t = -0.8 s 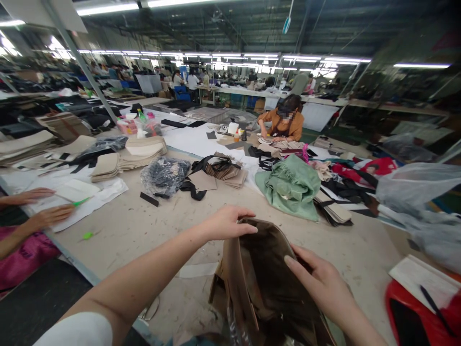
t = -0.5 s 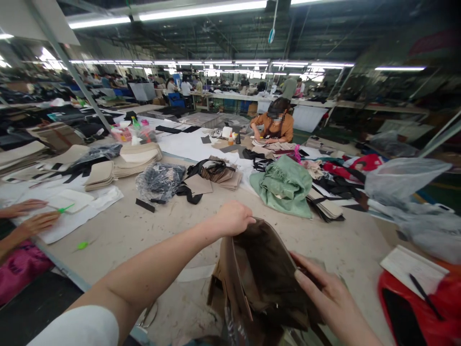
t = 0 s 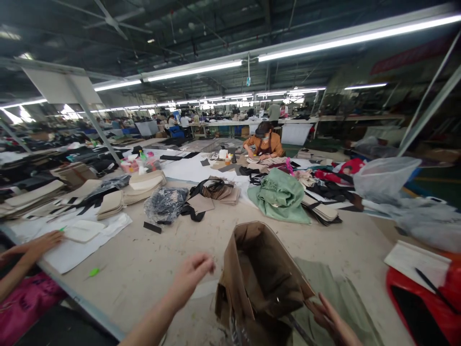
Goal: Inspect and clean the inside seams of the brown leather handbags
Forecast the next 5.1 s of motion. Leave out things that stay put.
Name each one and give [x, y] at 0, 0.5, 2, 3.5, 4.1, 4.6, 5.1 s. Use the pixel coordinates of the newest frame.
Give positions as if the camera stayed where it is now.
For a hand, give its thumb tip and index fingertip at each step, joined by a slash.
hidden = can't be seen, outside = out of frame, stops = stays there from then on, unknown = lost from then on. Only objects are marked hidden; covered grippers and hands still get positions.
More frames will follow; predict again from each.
brown leather handbag: [257, 283] [254, 297] [261, 297] [261, 291] [254, 310] [242, 311] [257, 305]
left hand: [215, 261]/[217, 271] outside [243, 201]/[253, 189] [242, 191]/[247, 180] outside outside unknown

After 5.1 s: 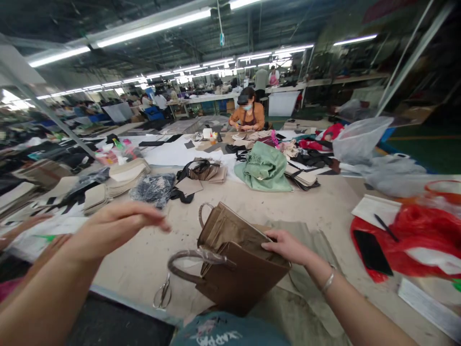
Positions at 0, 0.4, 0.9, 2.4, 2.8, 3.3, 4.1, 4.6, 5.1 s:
brown leather handbag: [236, 262] [247, 267] [245, 270] [241, 294] [242, 300] [247, 296] [246, 287] stops
right hand: [262, 247]/[258, 247] [268, 248]/[261, 247] [258, 252]/[262, 243] [265, 265]/[270, 272] [274, 285]/[272, 277] [279, 282]/[279, 267] [278, 266]/[273, 263] [276, 265]/[273, 264] [276, 263]/[275, 267]

